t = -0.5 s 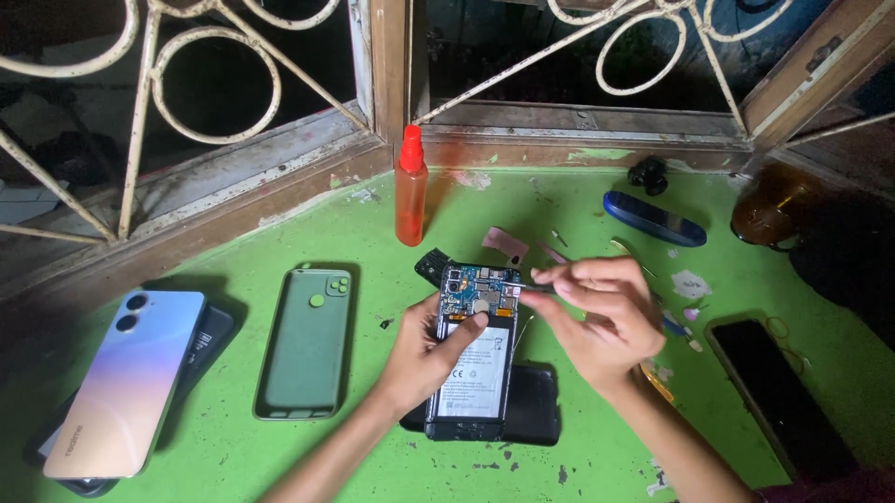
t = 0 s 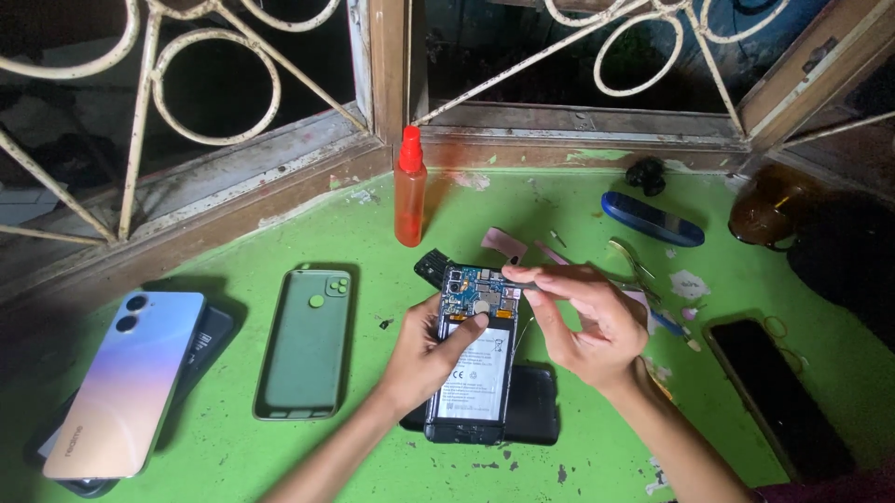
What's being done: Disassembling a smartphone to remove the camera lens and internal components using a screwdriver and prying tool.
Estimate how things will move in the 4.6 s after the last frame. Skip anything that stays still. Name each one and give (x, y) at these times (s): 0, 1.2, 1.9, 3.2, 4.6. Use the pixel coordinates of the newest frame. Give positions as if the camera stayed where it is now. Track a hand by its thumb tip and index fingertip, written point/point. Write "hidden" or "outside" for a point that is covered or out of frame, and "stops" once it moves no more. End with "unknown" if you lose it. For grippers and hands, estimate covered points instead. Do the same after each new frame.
right hand: (525, 294)/(532, 284) (531, 281)/(530, 256) (515, 289)/(532, 263) (527, 285)/(543, 263) (514, 288)/(507, 269)

